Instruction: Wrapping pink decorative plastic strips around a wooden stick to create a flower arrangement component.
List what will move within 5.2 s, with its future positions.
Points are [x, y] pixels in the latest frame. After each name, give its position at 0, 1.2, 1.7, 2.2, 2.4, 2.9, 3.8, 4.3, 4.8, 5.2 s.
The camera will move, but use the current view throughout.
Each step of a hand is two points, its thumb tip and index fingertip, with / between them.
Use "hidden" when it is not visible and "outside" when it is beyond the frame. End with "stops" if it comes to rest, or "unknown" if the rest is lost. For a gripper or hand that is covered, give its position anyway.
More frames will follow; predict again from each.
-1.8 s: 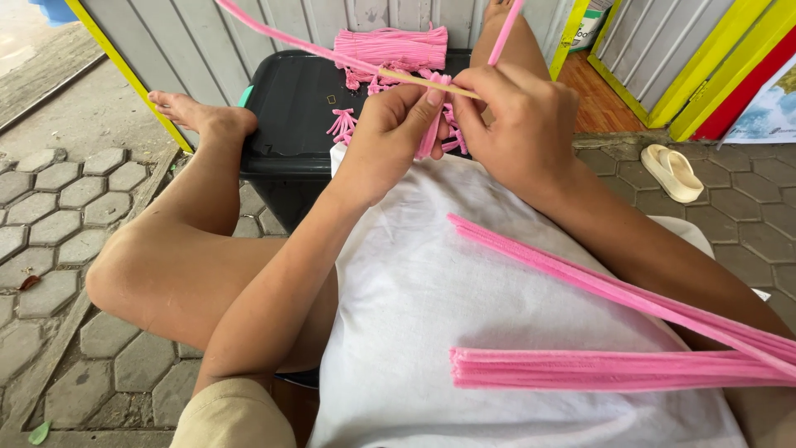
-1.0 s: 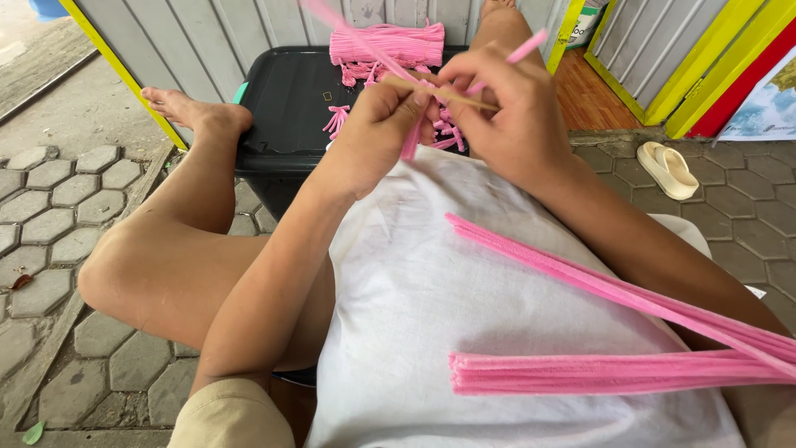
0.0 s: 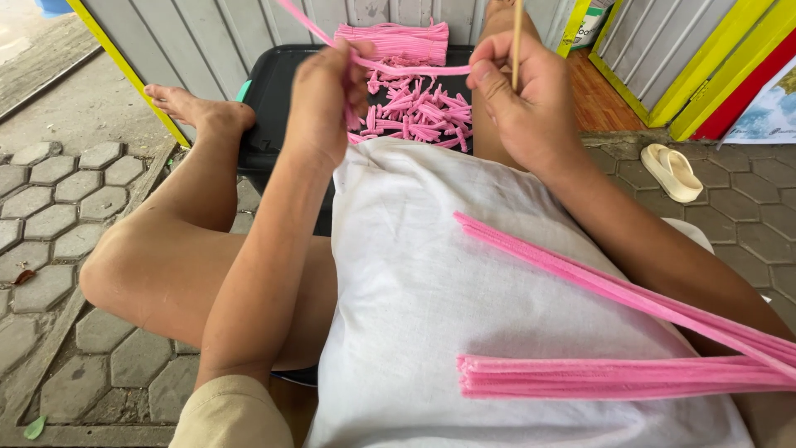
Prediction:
thin wooden stick: [516, 56] [554, 80] [609, 78] [628, 50] [613, 54] [499, 138] [515, 84] [507, 140] [517, 146] [511, 144]
small tied bunch of pink pipe cleaners: [371, 67] [441, 111] [427, 102] [463, 101] [461, 94] [443, 111] [447, 110] [443, 122] [435, 124] [445, 128]
left hand: [335, 42]/[363, 47] [446, 121]/[417, 150] [470, 140]/[427, 76] [453, 111]/[446, 109] [443, 109]/[437, 108] [435, 126]/[431, 128] [430, 116]/[432, 108] [444, 124]/[437, 119] [452, 133]/[449, 123] [446, 138]/[442, 123]
right hand: [477, 69]/[474, 66] [499, 60]/[507, 61] [603, 3]/[587, 24] outside/[643, 9] outside/[634, 0] [451, 103]/[456, 103] [459, 108]/[449, 124] [461, 119]/[465, 127] [455, 116]/[466, 122] [459, 125]/[468, 122]

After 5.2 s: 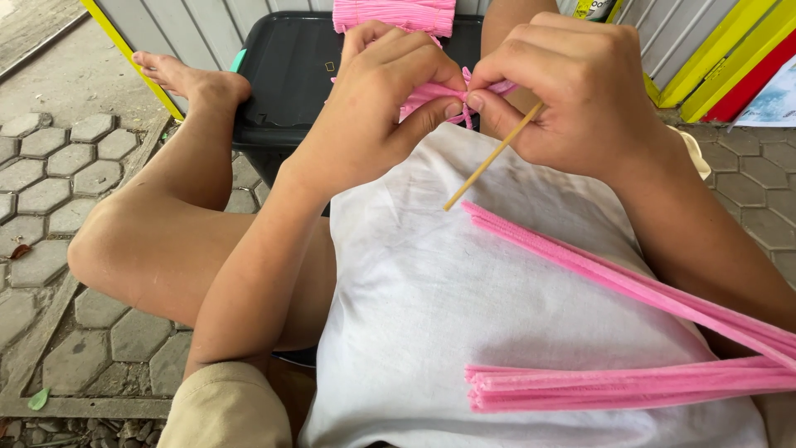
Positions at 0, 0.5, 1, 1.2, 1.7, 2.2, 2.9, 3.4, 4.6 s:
thin wooden stick: [532, 113] [530, 90] [589, 75] [549, 111] [537, 99] [551, 53] [512, 58] [525, 56] hidden
small tied bunch of pink pipe cleaners: [460, 95] [470, 94] [467, 119] [456, 153] [445, 78] [518, 16] [489, 31] [487, 39] [468, 33]
left hand: [461, 105]/[458, 88] [462, 88]/[464, 76] [460, 124]/[452, 119] [451, 165]/[447, 159] [451, 89]/[440, 79] outside [468, 48]/[473, 30] [480, 39]/[493, 20] [464, 26]/[481, 19]
right hand: [475, 91]/[487, 87] [485, 104]/[504, 122] [520, 120]/[503, 124] [491, 121]/[494, 117] [483, 73]/[478, 52] [496, 49]/[514, 94] [473, 56]/[482, 54] [483, 58]/[495, 75] unknown

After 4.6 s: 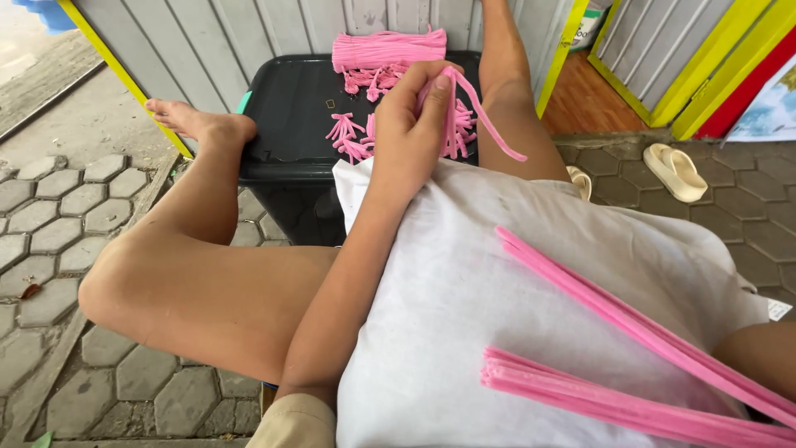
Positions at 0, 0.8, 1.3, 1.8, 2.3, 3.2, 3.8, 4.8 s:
thin wooden stick: hidden hidden hidden [537, 99] [553, 86] [513, 15] hidden [476, 46]
small tied bunch of pink pipe cleaners: [450, 85] [446, 94] [445, 95] [467, 90] [474, 93] [453, 74] [492, 163] [441, 85]
left hand: [446, 80]/[461, 72] [444, 94]/[457, 88] [442, 92]/[456, 87] [465, 101]/[467, 81] [469, 102]/[481, 74] [448, 79]/[462, 82] [463, 176]/[467, 178] [429, 90]/[450, 106]

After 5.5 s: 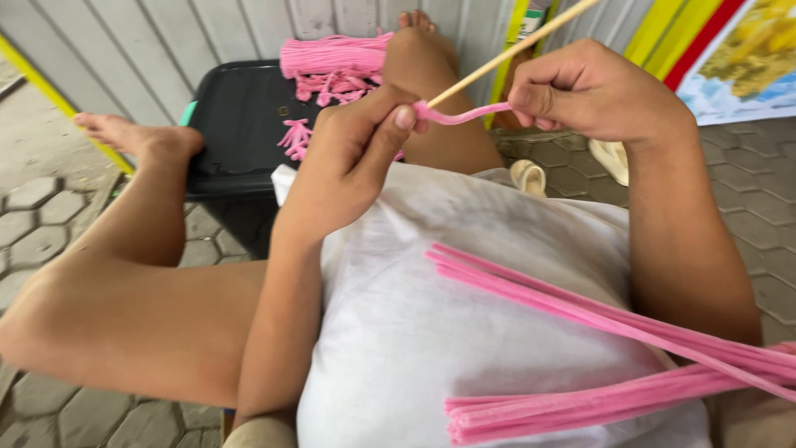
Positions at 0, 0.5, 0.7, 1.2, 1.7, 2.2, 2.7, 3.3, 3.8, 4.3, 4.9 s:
thin wooden stick: [504, 57] [546, 159] [526, 70] [538, 160] [573, 212] [542, 204] [535, 191] [562, 220] [531, 94] [540, 118] [552, 149]
small tied bunch of pink pipe cleaners: [424, 112] [479, 163] [452, 110] [480, 160] [495, 203] [476, 200] [471, 187] [465, 207] [452, 148] [447, 112] [474, 193]
left hand: [412, 118]/[426, 129] [452, 182]/[461, 176] [439, 122]/[448, 119] [459, 170]/[458, 161] [465, 203]/[472, 202] [448, 201]/[451, 203] [440, 196]/[449, 206] [436, 204]/[449, 211] [418, 156]/[445, 179] [428, 125]/[414, 134] [442, 183]/[460, 228]
right hand: [517, 103]/[526, 126] [551, 117]/[563, 116] [543, 194]/[531, 192] [532, 92]/[529, 81] [532, 123]/[526, 117] [510, 149]/[513, 139] [504, 138]/[500, 131] [508, 164]/[505, 161] [501, 128]/[502, 111] [484, 84]/[516, 117] [517, 185]/[507, 162]

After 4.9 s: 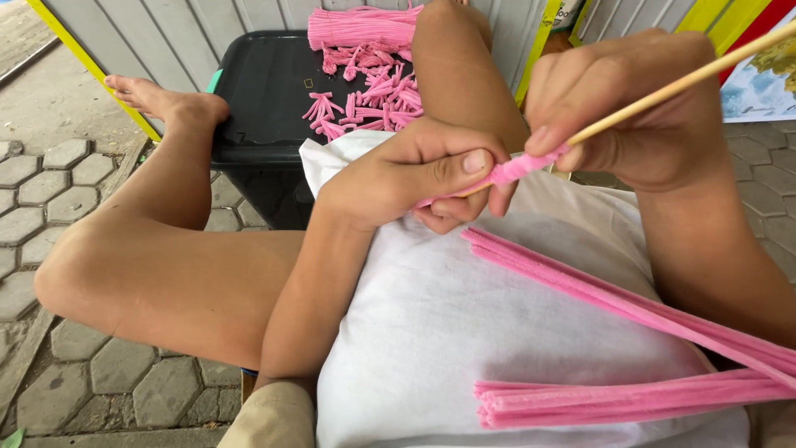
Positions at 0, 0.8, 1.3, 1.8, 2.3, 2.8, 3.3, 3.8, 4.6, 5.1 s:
thin wooden stick: [603, 124] [578, 77] [538, 67] [555, 72] [511, 130] [504, 105] [495, 103] [486, 93] [378, 37] [415, 55]
small tied bunch of pink pipe cleaners: [512, 169] [523, 116] [520, 84] [476, 77] [475, 119] [468, 94] [480, 119] [475, 121] [411, 38] [448, 57]
left hand: [481, 156]/[494, 205] [496, 123]/[509, 126] [483, 117]/[510, 77] [459, 97]/[464, 67] [467, 136]/[456, 120] [462, 108]/[462, 77] [487, 124]/[488, 104] [460, 114]/[499, 88] [395, 42]/[394, 14] [438, 60]/[444, 18]
right hand: [559, 163]/[549, 138] [582, 87]/[576, 68] [576, 33]/[550, 29] [572, 76]/[545, 60] [520, 162]/[490, 138] [517, 120]/[510, 111] [501, 114]/[509, 112] [504, 100]/[484, 97] [485, 99]/[467, 106] [526, 90]/[524, 80]

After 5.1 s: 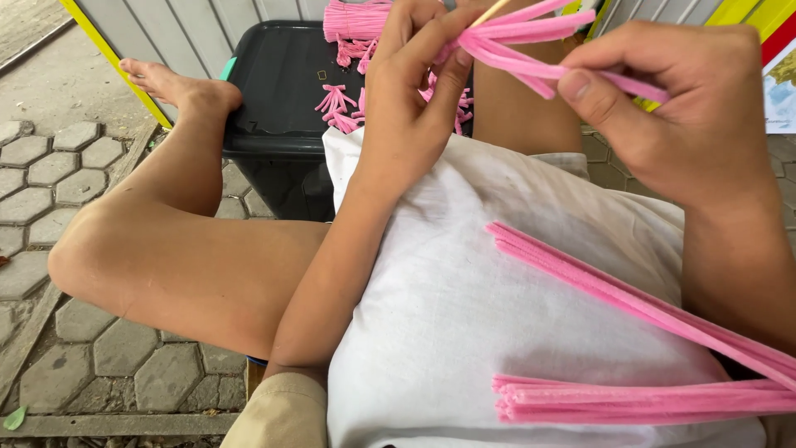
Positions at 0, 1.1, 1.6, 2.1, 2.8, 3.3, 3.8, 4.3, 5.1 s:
thin wooden stick: [454, 44] [480, 54] [478, 56] [470, 53] [520, 109] [480, 80] [425, 27] [503, 88] [483, 93]
small tied bunch of pink pipe cleaners: [488, 47] [513, 69] [487, 63] [479, 62] [559, 99] [507, 82] [448, 16] [551, 89] [510, 81]
left hand: [476, 51]/[488, 7] [501, 60]/[508, 71] [509, 81]/[510, 52] [485, 69]/[487, 54] [547, 115]/[569, 91] [505, 85]/[500, 94] [449, 41]/[447, 22] [552, 94]/[544, 87] [521, 87]/[516, 89]
right hand: [565, 86]/[563, 76] [600, 22]/[608, 22] [672, 3]/outside [636, 51]/[658, 45] [589, 2]/outside [615, 2]/[629, 1] [516, 121]/[518, 125] outside [558, 120]/[552, 120]

